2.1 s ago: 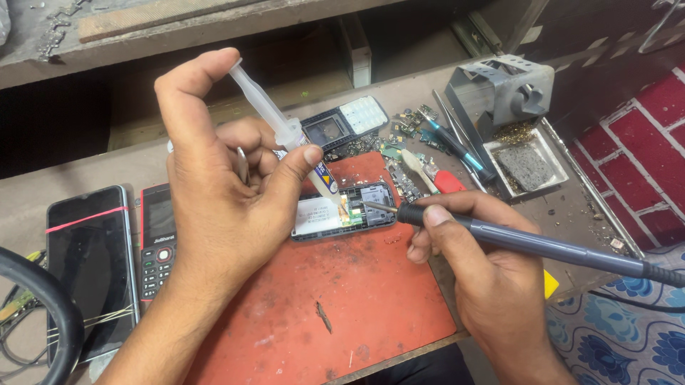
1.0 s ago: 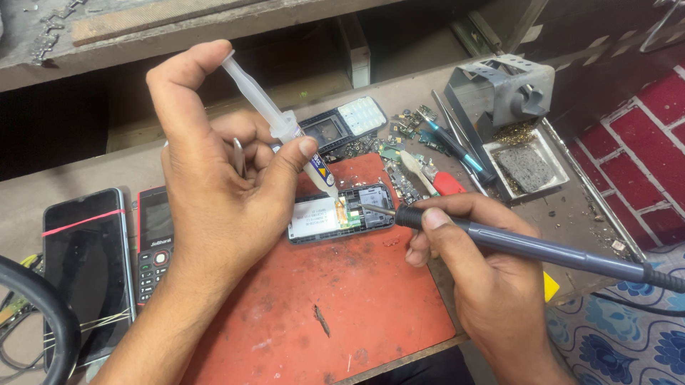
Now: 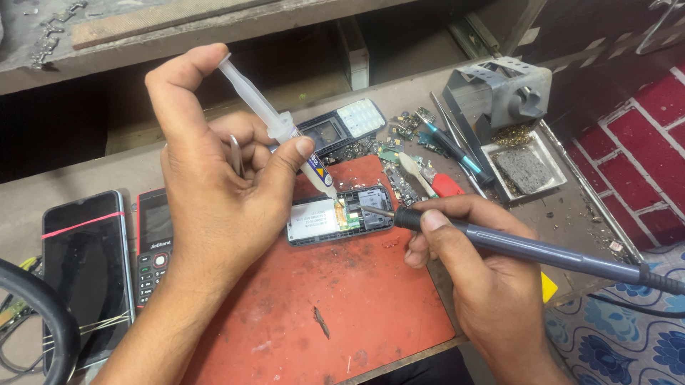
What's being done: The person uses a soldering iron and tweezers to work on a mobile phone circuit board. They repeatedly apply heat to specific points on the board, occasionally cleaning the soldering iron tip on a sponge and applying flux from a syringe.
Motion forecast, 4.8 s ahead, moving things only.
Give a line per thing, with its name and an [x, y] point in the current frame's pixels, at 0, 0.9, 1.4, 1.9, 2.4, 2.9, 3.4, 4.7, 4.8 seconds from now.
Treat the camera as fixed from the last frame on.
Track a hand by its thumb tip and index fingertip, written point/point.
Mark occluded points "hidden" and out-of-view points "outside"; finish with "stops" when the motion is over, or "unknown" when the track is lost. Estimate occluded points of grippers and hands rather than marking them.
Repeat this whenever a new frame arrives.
blue-grey soldering iron: [516, 246] [515, 246] [570, 261] [614, 281] [603, 265] [609, 247] [677, 182] outside outside
flux syringe: [286, 130] [287, 132] [272, 90] [368, 128] [431, 152] stops
metal tweezers: [236, 154] [237, 155] [283, 119] [333, 79] [389, 35] [263, 98] [395, 105] [330, 106] [298, 109]
left hand: [296, 137]/[211, 54] [298, 141]/[216, 61] [275, 108]/[191, 6] [440, 136]/[467, 122] [335, 105]/[376, 53] [290, 122]/[291, 101] [394, 134]/[401, 113] [350, 141]/[353, 120] [326, 145]/[330, 125]
right hand: [433, 220]/[417, 215] [433, 220]/[418, 214] [509, 216]/[478, 204] [605, 233]/[556, 209] [579, 213]/[538, 191] [594, 200]/[527, 211] [609, 156]/[589, 150] [641, 155]/[618, 163] [642, 169]/[615, 176]

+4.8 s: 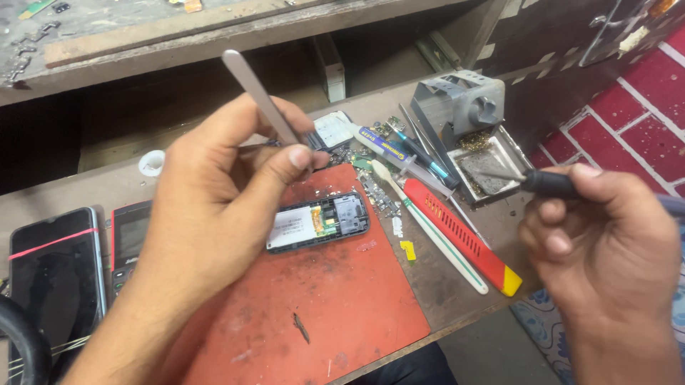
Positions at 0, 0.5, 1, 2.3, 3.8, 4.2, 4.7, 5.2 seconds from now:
blue-grey soldering iron: [637, 200] [508, 222] [469, 238] [459, 241] stops
metal tweezers: [276, 120] [295, 159] [293, 164] stops
left hand: [303, 153]/[307, 135] [310, 183]/[301, 182] [311, 183]/[297, 192] stops
right hand: [591, 171]/[568, 178] [446, 202]/[421, 196] [383, 228]/[380, 207] [374, 234]/[374, 213] stops

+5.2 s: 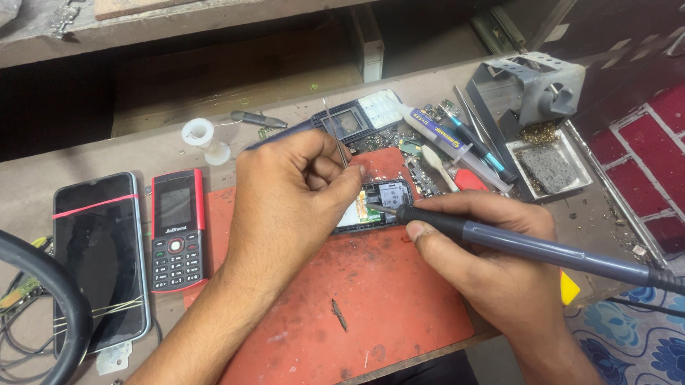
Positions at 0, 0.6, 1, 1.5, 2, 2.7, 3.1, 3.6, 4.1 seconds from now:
blue-grey soldering iron: [514, 242] [515, 245] [518, 244] [518, 243] [519, 243] [538, 255] [527, 253] [525, 252] [521, 250]
metal tweezers: [340, 149] [339, 148] [338, 149] [338, 149] [338, 149] [296, 129] [258, 189] [273, 197] [332, 192]
left hand: [356, 166]/[344, 175] [354, 167]/[344, 175] [352, 168]/[343, 175] [353, 169]/[341, 176] [355, 168]/[342, 179] [328, 155]/[324, 143] [291, 206]/[285, 212] [277, 229]/[279, 218] [348, 207]/[343, 197]
right hand: [419, 230]/[419, 209] [421, 233]/[419, 213] [422, 232]/[420, 213] [422, 231]/[420, 211] [423, 232]/[420, 213] [439, 220]/[441, 178] [435, 221]/[438, 180] stops

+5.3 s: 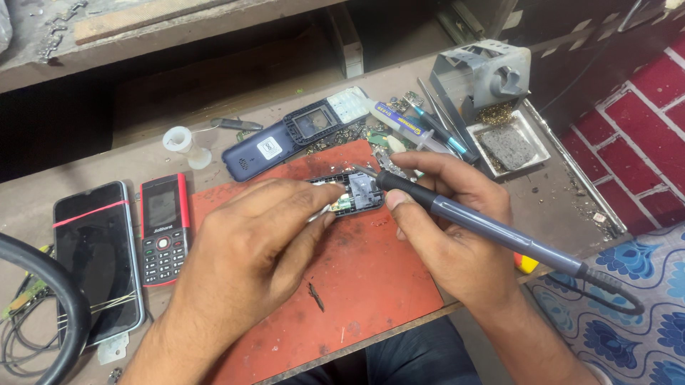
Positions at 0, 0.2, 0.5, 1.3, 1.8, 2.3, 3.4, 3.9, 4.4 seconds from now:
metal tweezers: [319, 213] [300, 191] [281, 203] [307, 200] hidden hidden hidden hidden hidden
left hand: [323, 222]/[326, 195] [322, 212]/[311, 194] [308, 207]/[285, 203] [287, 221]/[299, 190] [273, 249]/[301, 207] [280, 254]/[300, 213] [294, 249]/[309, 218] stops
right hand: [391, 197]/[393, 160] [392, 197]/[394, 160] [393, 196]/[395, 162] [397, 191]/[396, 165] [400, 193]/[394, 170] [400, 194]/[394, 171] [382, 217]/[382, 205] stops

